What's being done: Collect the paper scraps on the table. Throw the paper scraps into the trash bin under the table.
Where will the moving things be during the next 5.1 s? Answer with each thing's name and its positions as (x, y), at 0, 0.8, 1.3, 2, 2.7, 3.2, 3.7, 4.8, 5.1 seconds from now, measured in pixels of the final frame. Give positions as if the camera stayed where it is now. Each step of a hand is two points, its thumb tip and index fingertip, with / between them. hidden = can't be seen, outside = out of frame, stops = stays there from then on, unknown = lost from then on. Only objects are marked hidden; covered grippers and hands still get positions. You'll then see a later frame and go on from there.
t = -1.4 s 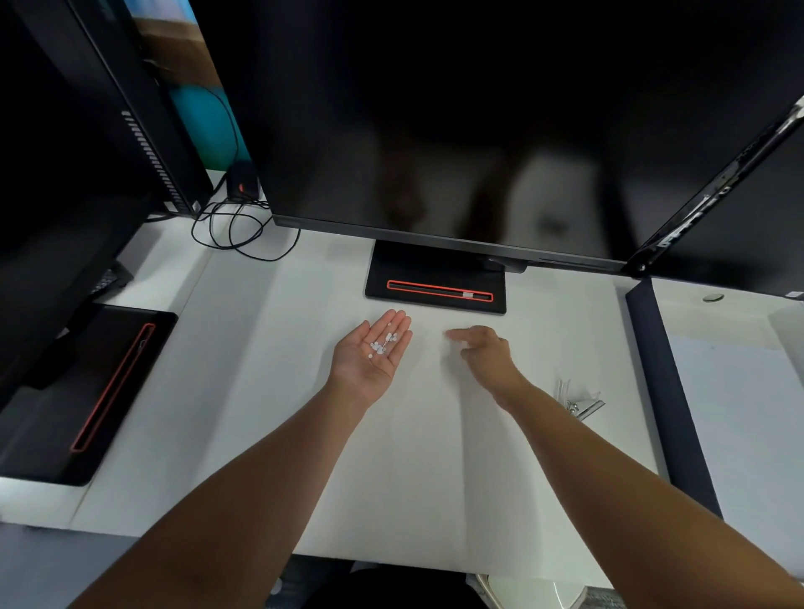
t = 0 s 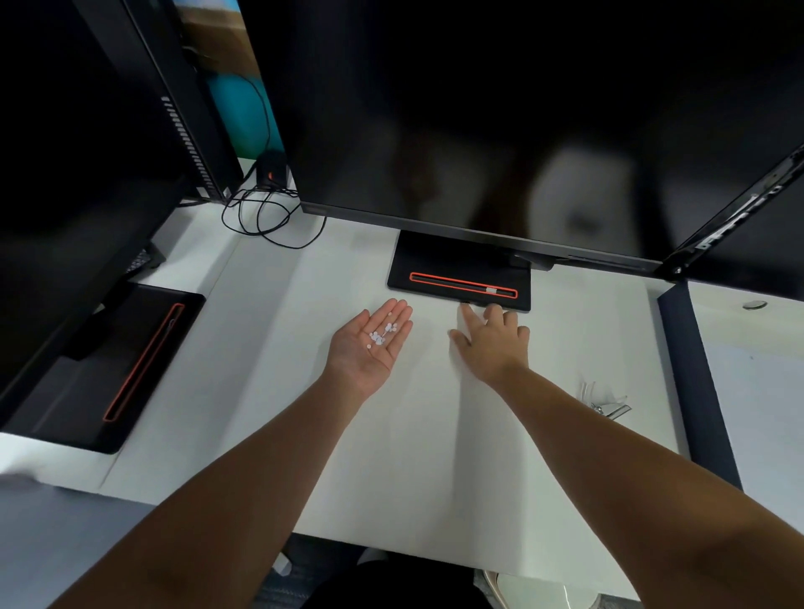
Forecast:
white paper scraps: (382, 334) (375, 335) (397, 338) (393, 345) (379, 342) (379, 360) (455, 421) outside outside
left hand: (374, 314)/(401, 305) (366, 314)/(394, 306) (391, 317)/(419, 312) (387, 323)/(416, 318) (374, 319)/(402, 314) (374, 336)/(404, 331) (456, 392)/(486, 399) outside (585, 593)/outside
right hand: (456, 326)/(467, 300) (412, 392)/(416, 350) (467, 395)/(478, 364) (459, 409)/(478, 381) (411, 404)/(416, 367) (449, 412)/(443, 405) (525, 446)/(528, 428) outside outside

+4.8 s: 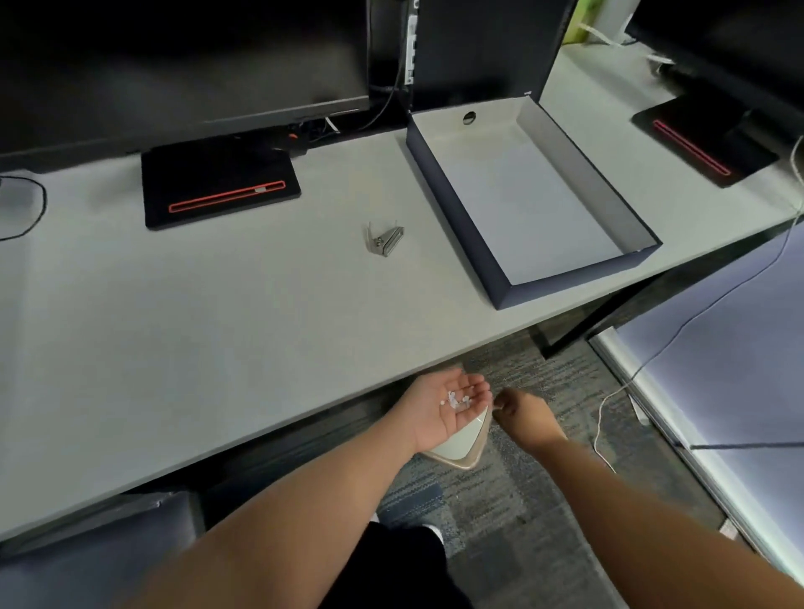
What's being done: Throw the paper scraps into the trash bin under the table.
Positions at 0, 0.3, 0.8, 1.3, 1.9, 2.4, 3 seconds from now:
white paper scraps: (457, 401) (445, 408) (438, 423) (437, 434) hidden hidden hidden
white trash bin lid: (460, 438) (460, 438) (454, 418) (451, 404) (455, 401) (454, 402) (449, 418)
left hand: (464, 373)/(483, 385) (448, 388)/(464, 396) (441, 407)/(453, 417) (439, 419)/(453, 430) (442, 416)/(443, 429) (443, 428)/(441, 427) (437, 432)/(439, 438)
right hand: (498, 414)/(495, 406) (495, 423)/(499, 407) (472, 430)/(482, 400) (464, 422)/(480, 388) stops

